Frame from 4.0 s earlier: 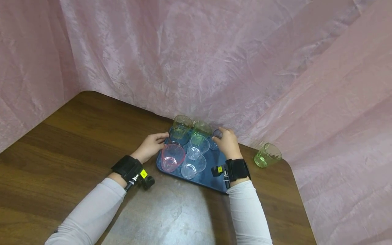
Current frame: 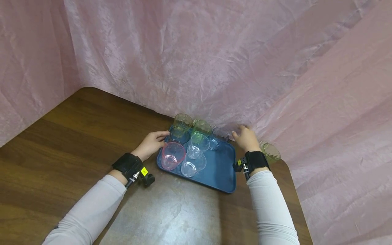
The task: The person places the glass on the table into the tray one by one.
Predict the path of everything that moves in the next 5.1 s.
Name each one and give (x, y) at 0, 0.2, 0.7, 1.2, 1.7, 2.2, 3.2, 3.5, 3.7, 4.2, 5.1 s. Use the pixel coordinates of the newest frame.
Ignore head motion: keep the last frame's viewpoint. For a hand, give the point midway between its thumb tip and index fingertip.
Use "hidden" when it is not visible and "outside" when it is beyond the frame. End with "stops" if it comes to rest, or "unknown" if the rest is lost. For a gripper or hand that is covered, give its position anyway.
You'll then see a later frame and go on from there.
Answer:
green translucent glass: (268, 153) (268, 153) (268, 153) (266, 156) (266, 156) (265, 157) (253, 149) (243, 148) (236, 149) (220, 150) (217, 152)
right hand: (234, 129) (244, 132) (261, 140) (264, 143) (264, 147) (262, 146) (250, 136) (239, 136) (232, 137) (216, 140) (211, 143)

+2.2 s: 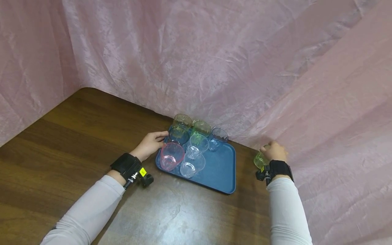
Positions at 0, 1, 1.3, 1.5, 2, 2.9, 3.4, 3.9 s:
green translucent glass: (265, 157) (252, 149) (241, 149) (235, 150) (218, 151) (215, 153) stops
right hand: (262, 147) (249, 137) (238, 137) (231, 138) (215, 140) (211, 143) stops

